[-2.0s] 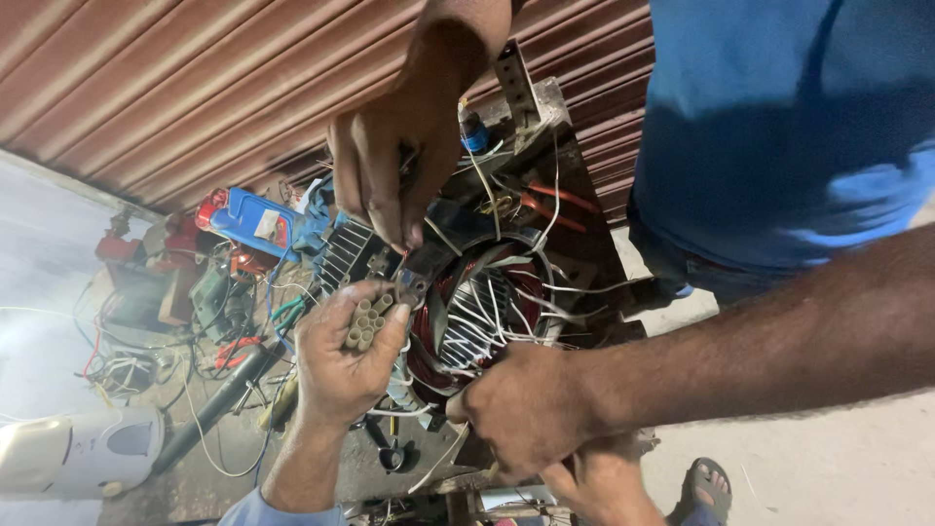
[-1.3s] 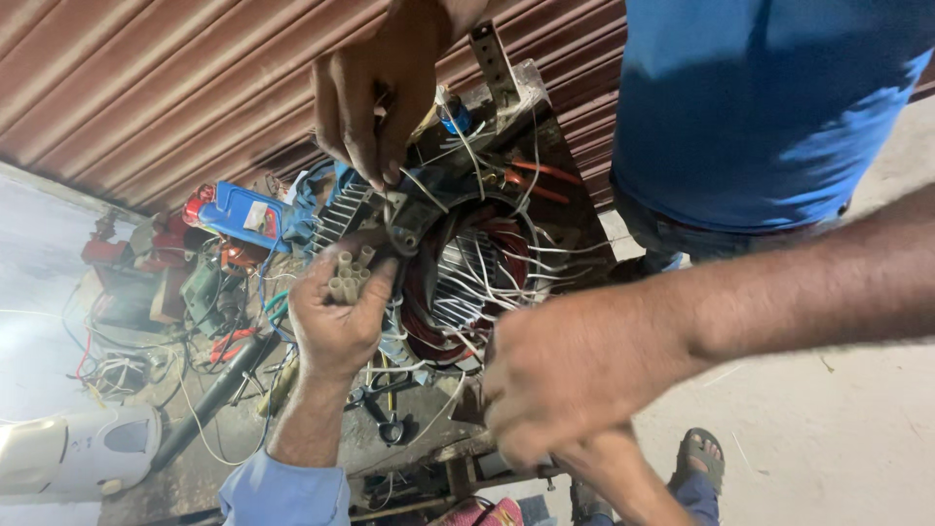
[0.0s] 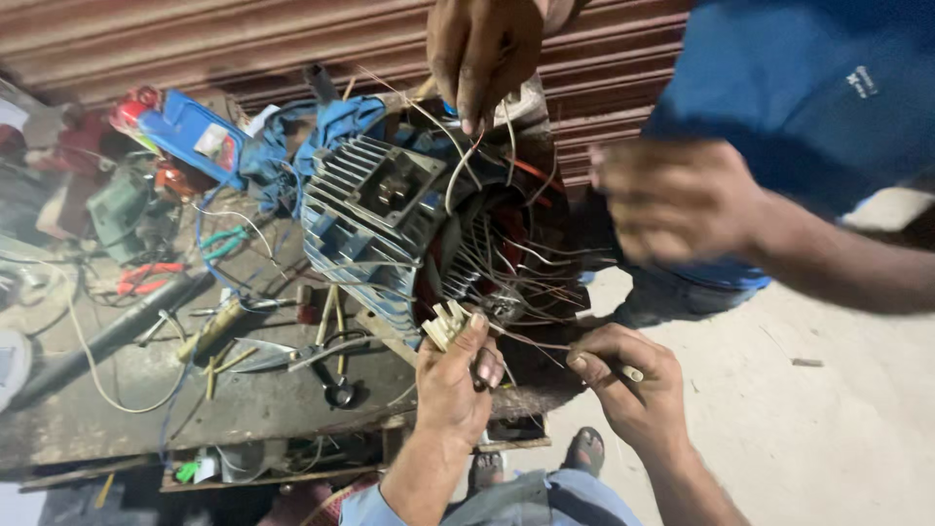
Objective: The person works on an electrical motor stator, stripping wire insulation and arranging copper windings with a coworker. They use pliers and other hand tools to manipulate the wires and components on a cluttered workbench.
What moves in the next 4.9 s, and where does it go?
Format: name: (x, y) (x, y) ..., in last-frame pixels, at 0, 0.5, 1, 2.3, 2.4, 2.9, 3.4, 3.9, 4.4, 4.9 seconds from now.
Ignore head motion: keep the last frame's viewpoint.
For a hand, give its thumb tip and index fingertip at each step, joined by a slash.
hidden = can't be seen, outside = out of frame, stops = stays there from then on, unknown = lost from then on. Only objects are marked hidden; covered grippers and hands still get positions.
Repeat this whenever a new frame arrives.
bundle of cream insulation sleeves: (446, 324) (460, 332) (460, 332) (446, 359) (448, 359) (445, 341) (484, 336) (482, 331) (464, 342) (469, 341)
cream insulation sleeve: (625, 370) (570, 358) (598, 363) (486, 316) (479, 313) (486, 320) stops
left hand: (477, 320)/(475, 321) (497, 332)/(493, 326) (497, 336)/(493, 326) (479, 358)/(474, 346) (483, 355)/(481, 347) (482, 329)/(475, 326) (510, 333)/(507, 308) (507, 333)/(499, 311) (495, 328)/(499, 328) (500, 326)/(491, 328)
right hand: (564, 353)/(569, 344) (582, 367)/(576, 322) (599, 373)/(594, 329) (486, 324)/(481, 302) (478, 326)/(480, 297) (522, 369)/(520, 346) (564, 290)/(563, 279) (605, 305)/(615, 288) (535, 303)/(503, 276) (574, 322)/(542, 287)

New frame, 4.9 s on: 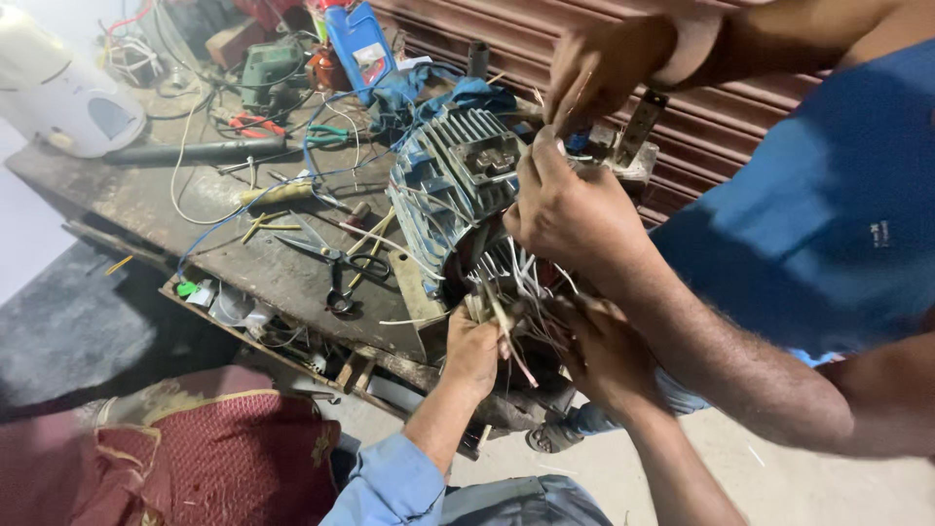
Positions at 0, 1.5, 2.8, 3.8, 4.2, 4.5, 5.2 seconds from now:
bundle of cream insulation sleeves: (479, 307) (497, 323) hidden (516, 287) (494, 292) stops
cream insulation sleeve: hidden hidden hidden (616, 356) (616, 382) (590, 400) (584, 393)
left hand: (511, 312)/(504, 308) (507, 319)/(523, 310) (508, 308)/(517, 304) (550, 267)/(557, 270) (529, 291)/(532, 304) stops
right hand: (570, 350)/(563, 306) (512, 347)/(518, 321) (638, 389)/(639, 371) (650, 368)/(648, 358) (625, 396)/(639, 387) (594, 407)/(606, 401) (588, 398)/(596, 399)

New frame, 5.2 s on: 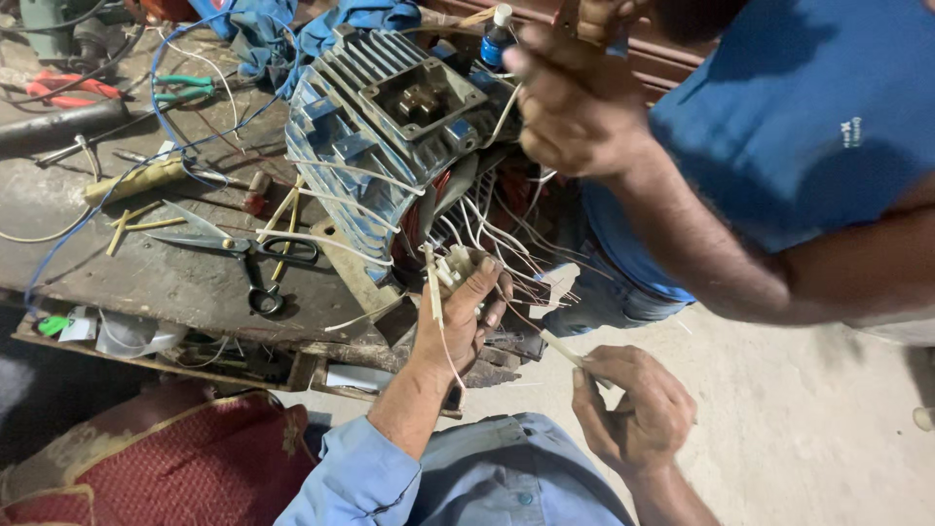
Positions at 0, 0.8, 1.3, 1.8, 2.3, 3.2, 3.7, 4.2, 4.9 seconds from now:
bundle of cream insulation sleeves: (454, 267) (471, 288) (477, 274) (479, 296) (486, 296) (502, 241) (514, 235) (493, 246) (466, 252)
cream insulation sleeve: (571, 355) (520, 295) (488, 256) (463, 242) stops
cream insulation sleeve: hidden hidden hidden hidden (514, 291) (637, 311) (644, 296) (550, 252) (503, 245)
left hand: (491, 264)/(495, 276) (493, 284)/(496, 291) (497, 263)/(510, 257) (498, 286)/(519, 288) (493, 295)/(528, 283) (503, 240)/(522, 235) (522, 233)/(532, 238) (496, 241)/(515, 225) (471, 255)/(471, 244)
right hand: (581, 365)/(591, 365) (511, 314)/(515, 288) (527, 292)/(527, 283) (566, 326)/(581, 322) (508, 318)/(509, 309) (623, 314)/(633, 299) (631, 298)/(641, 283) (566, 261)/(567, 247) (513, 261)/(513, 241)

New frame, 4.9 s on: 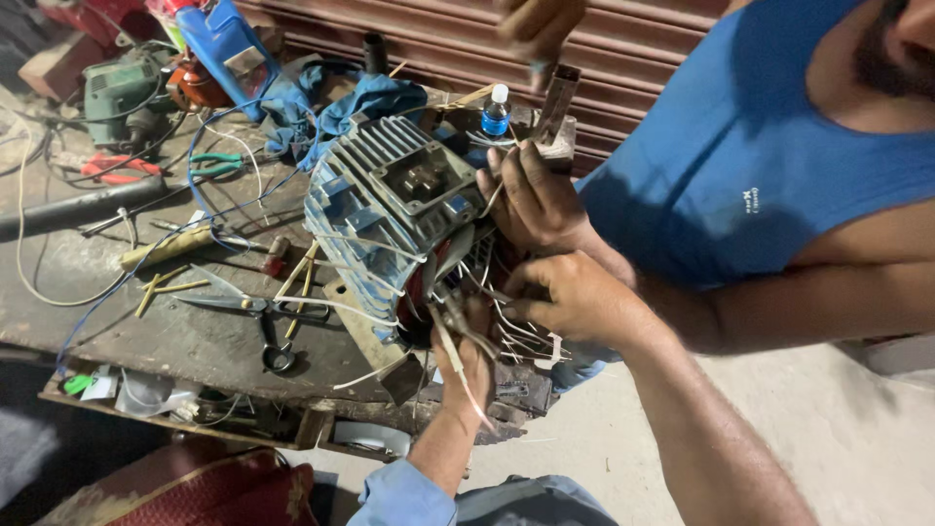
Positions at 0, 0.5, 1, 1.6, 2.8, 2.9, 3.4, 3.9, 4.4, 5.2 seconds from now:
bundle of cream insulation sleeves: (470, 304) (465, 298) (479, 299) (460, 310) (446, 293) (445, 292) (480, 288) (482, 287) (482, 266) (472, 345)
cream insulation sleeve: (446, 338) (446, 338) (446, 338) (446, 338) (460, 296) (453, 293) (423, 278) (430, 312) stops
cream insulation sleeve: (453, 311) (453, 311) (453, 311) (453, 311) hidden hidden (446, 263) (466, 273) stops
cream insulation sleeve: (504, 298) (478, 278) (473, 278) (491, 255) hidden hidden hidden hidden hidden (473, 248)
cream insulation sleeve: hidden hidden hidden hidden hidden hidden hidden hidden (509, 269) (508, 233)
left hand: (475, 307)/(475, 296) (478, 296)/(484, 286) (492, 292)/(507, 285) (462, 322)/(445, 298) (459, 271)/(486, 274) (465, 270)/(487, 270) (511, 295)/(507, 274) (501, 287)/(512, 284) (505, 273)/(521, 260) (488, 346)/(500, 339)
right hand: (513, 313)/(513, 295) (504, 294)/(506, 270) (534, 318)/(523, 295) (603, 260)/(614, 254) (478, 342)/(449, 285) (456, 329)/(422, 288) (385, 259)/(396, 234) (530, 316)/(536, 235) (564, 305)/(563, 294) (571, 215)/(571, 174)

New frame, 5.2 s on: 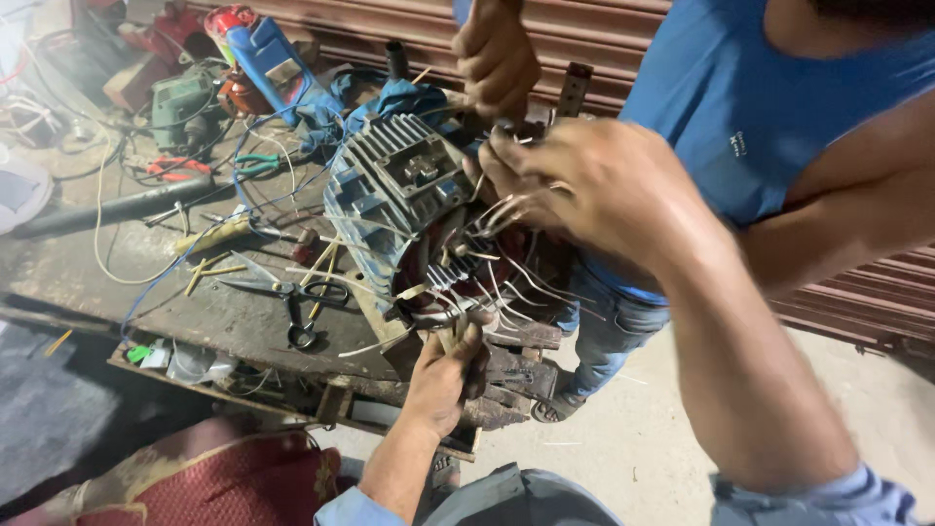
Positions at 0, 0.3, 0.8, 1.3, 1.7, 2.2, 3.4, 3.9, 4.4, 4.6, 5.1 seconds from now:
bundle of cream insulation sleeves: (457, 327) (469, 330) (484, 336) (485, 300) (518, 279) (507, 290) (503, 291) (491, 284) (488, 273) (491, 270) (481, 297)
cream insulation sleeve: hidden hidden hidden (526, 316) (584, 297) (616, 341) (559, 303) (531, 285) (531, 273) (530, 265) (522, 267)
left hand: (472, 329)/(485, 323) (492, 333)/(504, 321) (494, 312)/(518, 297) (494, 306)/(496, 294) (542, 276)/(545, 286) (534, 297)/(537, 289) (524, 301)/(527, 285) (514, 276)/(512, 299) (509, 265)/(508, 253) (516, 258)/(510, 246) (492, 284)/(510, 286)
right hand: (521, 192)/(522, 156) (566, 345)/(568, 309) (557, 358)/(564, 335) (544, 299)/(542, 297) (580, 301)/(574, 293) (601, 344)/(611, 331) (569, 308)/(575, 302) (548, 301)/(547, 285) (538, 284)/(541, 270) (539, 273)/(540, 261) (524, 298)/(533, 282)

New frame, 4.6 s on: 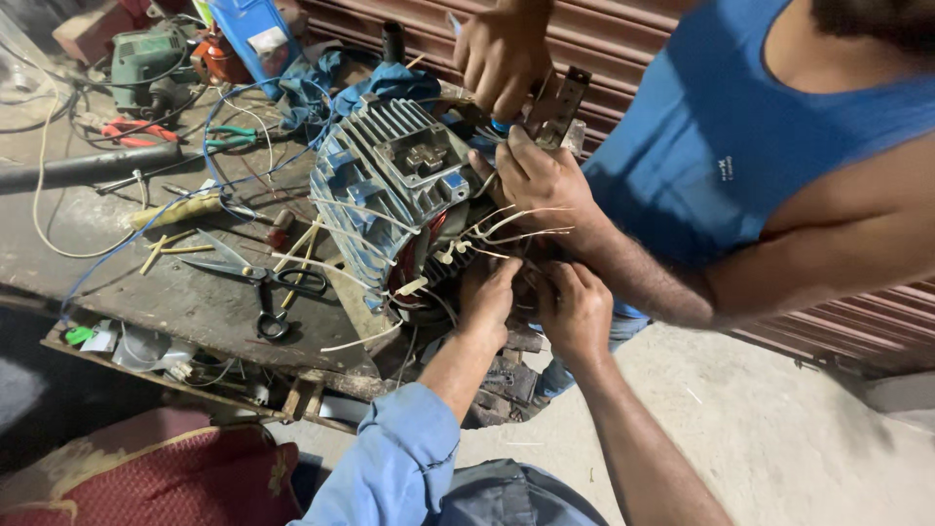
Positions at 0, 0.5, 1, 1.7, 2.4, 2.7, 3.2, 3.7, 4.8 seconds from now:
bundle of cream insulation sleeves: (489, 270) (481, 297) (495, 320) (493, 303) (484, 302) (489, 307) (491, 303) (472, 304) (484, 320)
cream insulation sleeve: hidden hidden (523, 321) (563, 323) (550, 362) (598, 357) (578, 359) (531, 321) (524, 333)
left hand: (517, 260)/(510, 247) (494, 285)/(509, 288) (508, 315)/(528, 319) (516, 301)/(495, 294) (507, 297)/(507, 299) (519, 310)/(519, 298) (520, 307)/(520, 296) (491, 299)/(494, 294) (511, 317)/(516, 310)
right hand: (543, 279)/(546, 267) (531, 303)/(544, 287) (512, 336)/(518, 327) (557, 323)/(563, 312) (542, 376)/(543, 360) (588, 356)/(597, 346) (563, 358)/(571, 347) (532, 332)/(537, 319) (527, 357)/(537, 324)

